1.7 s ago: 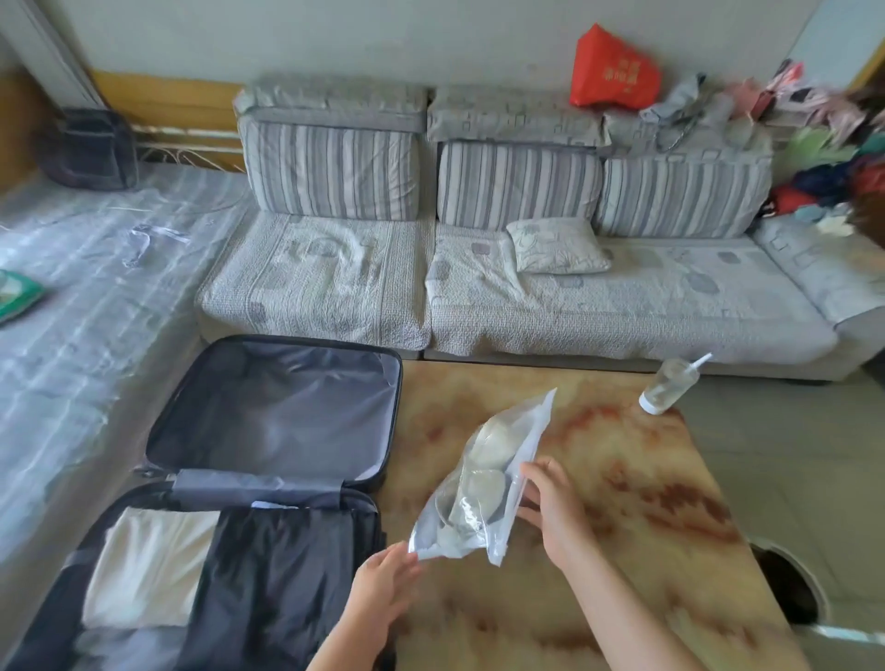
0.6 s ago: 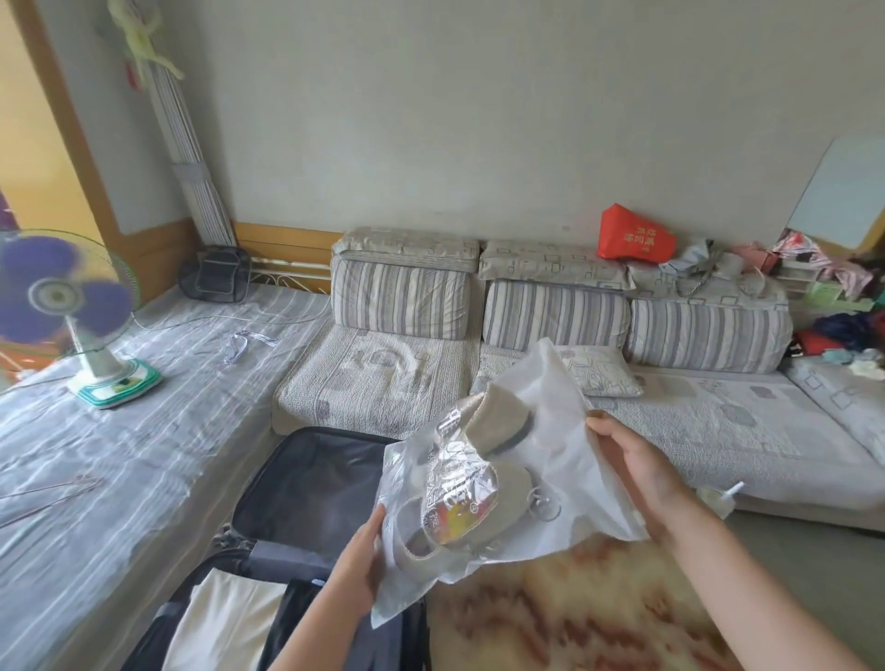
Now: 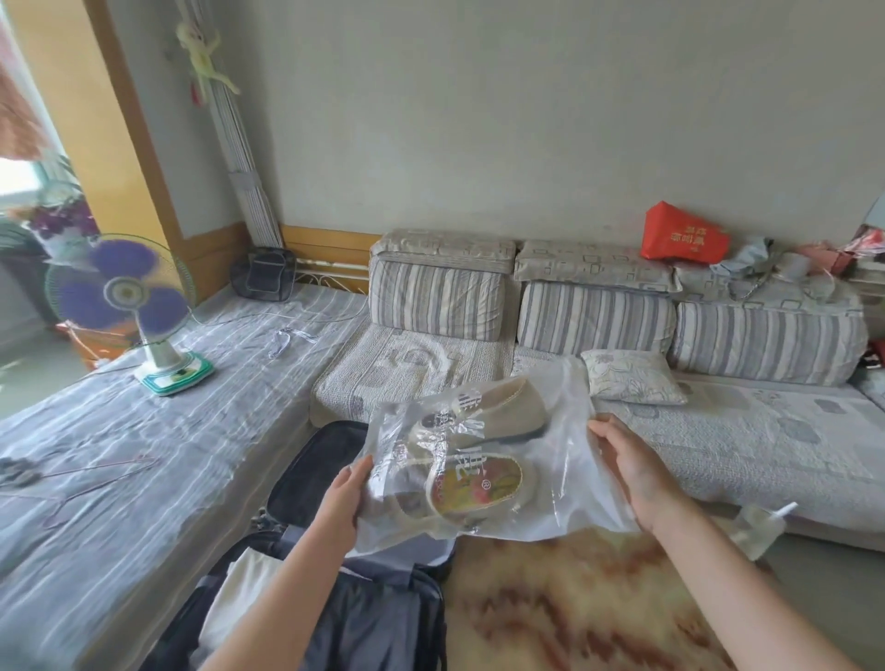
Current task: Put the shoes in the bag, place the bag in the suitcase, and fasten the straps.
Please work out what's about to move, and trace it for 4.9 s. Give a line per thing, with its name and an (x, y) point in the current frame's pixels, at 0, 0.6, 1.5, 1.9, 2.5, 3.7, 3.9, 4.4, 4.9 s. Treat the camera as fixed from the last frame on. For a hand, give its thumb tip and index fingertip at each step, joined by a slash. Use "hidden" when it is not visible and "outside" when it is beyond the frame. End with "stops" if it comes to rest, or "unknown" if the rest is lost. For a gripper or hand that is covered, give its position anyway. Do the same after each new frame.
clear plastic bag with white shoes: (487, 463) (395, 532) (303, 654) outside outside outside outside outside outside
left hand: (374, 458)/(377, 468) (294, 519)/(289, 519) (221, 626)/(218, 630) (221, 643)/(210, 635) outside/(274, 620) (237, 629)/(216, 618) (239, 619)/(223, 621) (234, 622)/(217, 613) outside/(275, 619)
right hand: (585, 424)/(587, 433) (485, 503)/(487, 515) (376, 636)/(372, 646) outside/(377, 657) outside/(328, 633) (343, 638)/(367, 638) (341, 635)/(345, 645) (352, 664)/(350, 664) outside/(335, 624)

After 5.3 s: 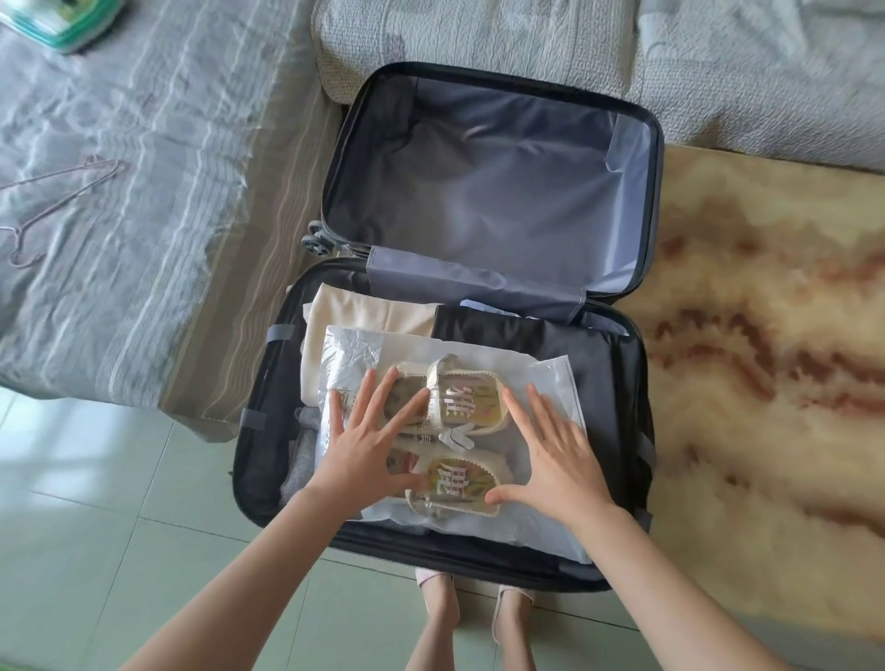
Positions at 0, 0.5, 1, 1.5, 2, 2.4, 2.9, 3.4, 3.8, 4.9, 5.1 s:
gray strap with buckle socket: (279, 333) (279, 333) (279, 333) (279, 333) (285, 404) (290, 395) (240, 361) (235, 355) (236, 337) (327, 355) (353, 365)
left hand: (435, 480)/(424, 386) (505, 465)/(503, 396) (454, 431)/(464, 389) (225, 416)/(229, 399) (225, 418)/(238, 426) (259, 394)/(269, 405) (210, 356)/(214, 357) (205, 348)/(227, 351) (184, 332)/(195, 318) (298, 355)/(299, 360) (339, 370)/(333, 367)
right hand: (479, 494)/(514, 382) (585, 477)/(628, 429) (497, 474)/(518, 409) (309, 390)/(320, 327) (231, 332)/(238, 325) (258, 338)/(273, 345) (189, 317)/(193, 310) (207, 324)/(193, 308) (225, 314)/(210, 313) (300, 342)/(290, 330) (330, 361)/(328, 340)

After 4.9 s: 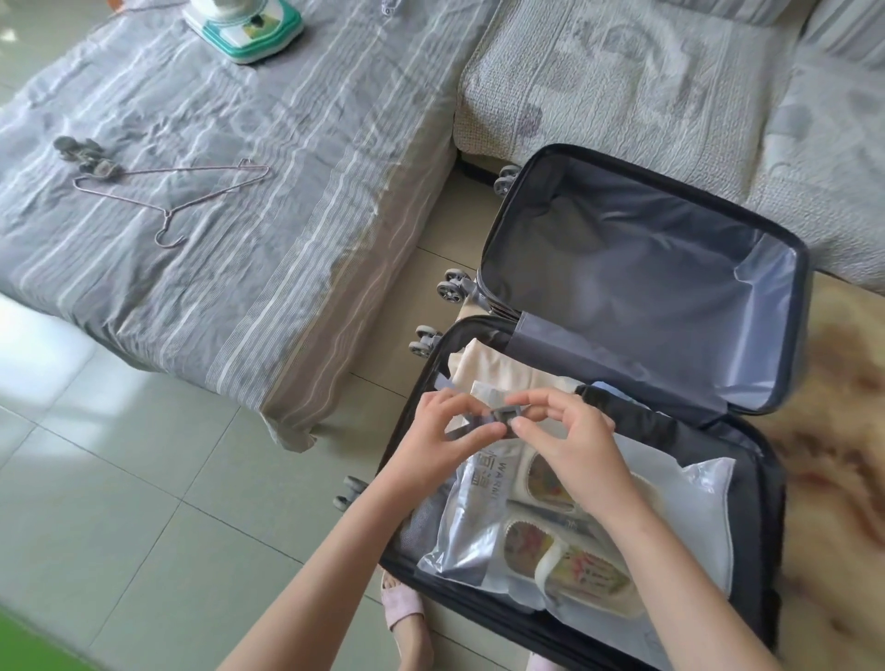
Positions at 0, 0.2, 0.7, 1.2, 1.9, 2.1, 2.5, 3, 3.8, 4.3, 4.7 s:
gray strap with buckle socket: (491, 418) (516, 434) (557, 458) (581, 462) (603, 470) (603, 471) (600, 470) (602, 471) (593, 461) (586, 487) (589, 493)
gray strap with buckle prong: (778, 597) (778, 597) (778, 597) (778, 597) (778, 597) (779, 627) (805, 636) (825, 639) outside (795, 578) (783, 568)
left hand: (507, 428)/(496, 429) (537, 449)/(520, 441) (648, 515)/(642, 510) (677, 514)/(676, 514) (677, 524)/(692, 530) (678, 526)/(687, 530) (678, 525)/(678, 524) (677, 524)/(676, 523) (674, 511)/(677, 514) (677, 526)/(650, 526) (671, 527)/(662, 535)
right hand: (508, 414)/(503, 401) (542, 443)/(540, 420) (661, 519)/(670, 499) (814, 639)/(798, 623) (757, 614)/(718, 627) (743, 599)/(709, 607) (805, 623)/(784, 618) (812, 602)/(797, 603) (778, 543)/(795, 549) (690, 520)/(684, 513) (692, 521)/(688, 512)

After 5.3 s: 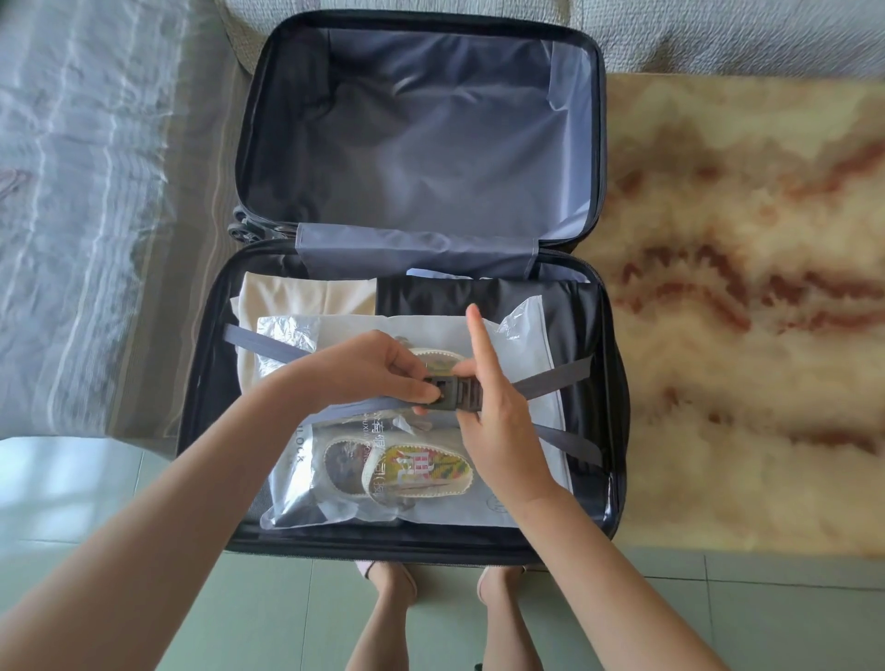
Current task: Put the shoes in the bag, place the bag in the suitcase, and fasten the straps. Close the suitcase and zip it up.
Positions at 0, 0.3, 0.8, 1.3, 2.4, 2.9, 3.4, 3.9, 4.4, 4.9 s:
black hard-shell suitcase: (415, 274) (415, 274) (415, 274) (415, 274) (415, 274) (415, 274) (415, 281) (412, 282) (417, 243) (423, 206)
gray strap with buckle socket: (332, 376) (330, 376) (327, 371) (328, 371) (311, 394) (277, 349) stops
left hand: (439, 396)/(432, 409) (444, 393)/(437, 404) (434, 386)/(428, 393) (419, 394)/(416, 387) (354, 421)/(359, 386) (376, 280)/(384, 236) (434, 254)/(441, 235) (437, 245)/(440, 235) outside outside
right hand: (457, 396)/(472, 308) (453, 409)/(465, 304) (441, 424)/(454, 357) (440, 402)/(444, 370) (418, 407)/(421, 381) (549, 241)/(555, 223) (583, 165)/(618, 163) (593, 204)/(599, 176) (604, 174)/(611, 165) (653, 85)/(630, 106)

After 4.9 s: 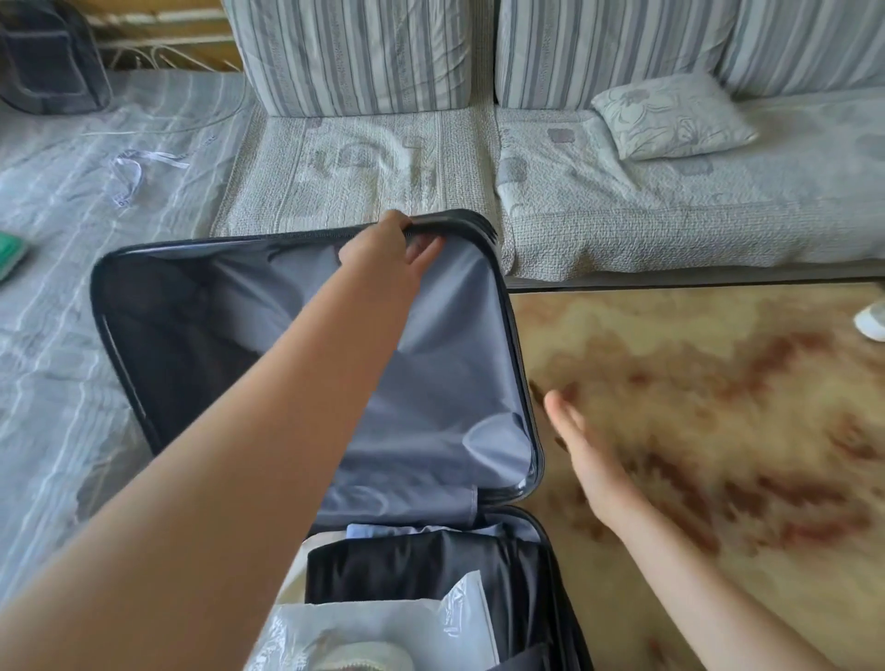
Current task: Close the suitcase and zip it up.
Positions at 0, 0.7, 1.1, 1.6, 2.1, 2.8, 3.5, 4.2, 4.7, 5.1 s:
black hard-shell suitcase: (353, 477) (257, 588) outside outside outside outside outside outside outside outside
left hand: (411, 226)/(410, 223) (439, 523)/(401, 501) outside outside/(361, 614) outside outside outside outside/(263, 591) (439, 565)/(421, 492) (453, 566)/(426, 511)
right hand: (540, 390)/(533, 384) (447, 431)/(449, 341) (476, 649)/(473, 492) outside outside outside outside outside/(529, 593) (488, 480)/(452, 471) (458, 493)/(423, 502)

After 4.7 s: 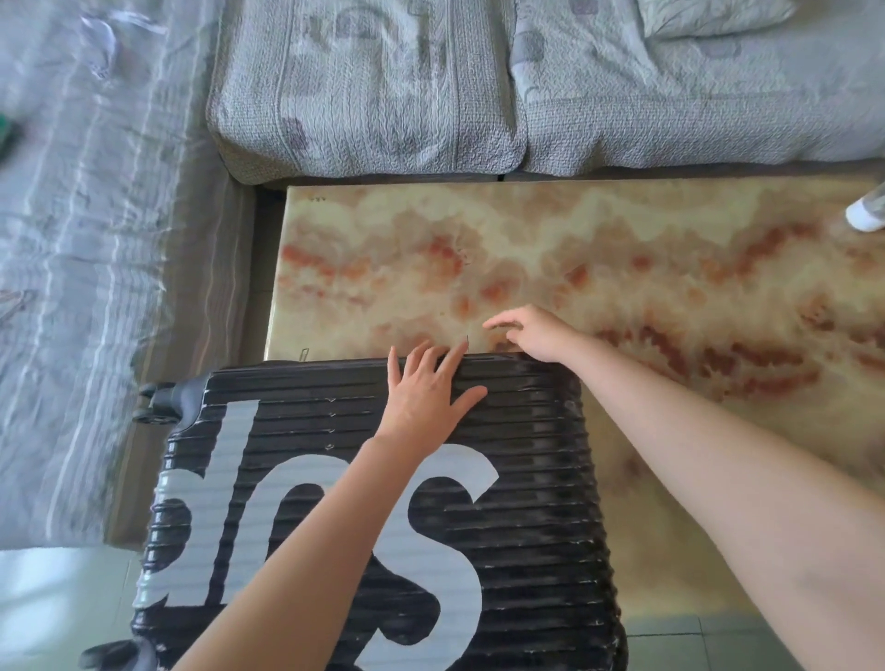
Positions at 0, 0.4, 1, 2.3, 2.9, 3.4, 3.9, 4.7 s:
black hard-shell suitcase: (380, 519) (380, 519) (380, 519) (371, 514) (371, 480) (389, 486) (382, 479) (366, 469)
left hand: (482, 380)/(463, 333) (494, 379)/(466, 349) (496, 381)/(464, 348) (618, 452)/(602, 381) (622, 621)/(611, 510) (625, 623)/(617, 519) outside/(629, 622) (551, 663)/(615, 610)
right hand: (514, 329)/(482, 324) (484, 347)/(453, 356) (506, 344)/(499, 347) (599, 481)/(584, 473) (606, 551)/(597, 542) (614, 600)/(609, 594) (618, 596)/(604, 587) outside/(533, 662)

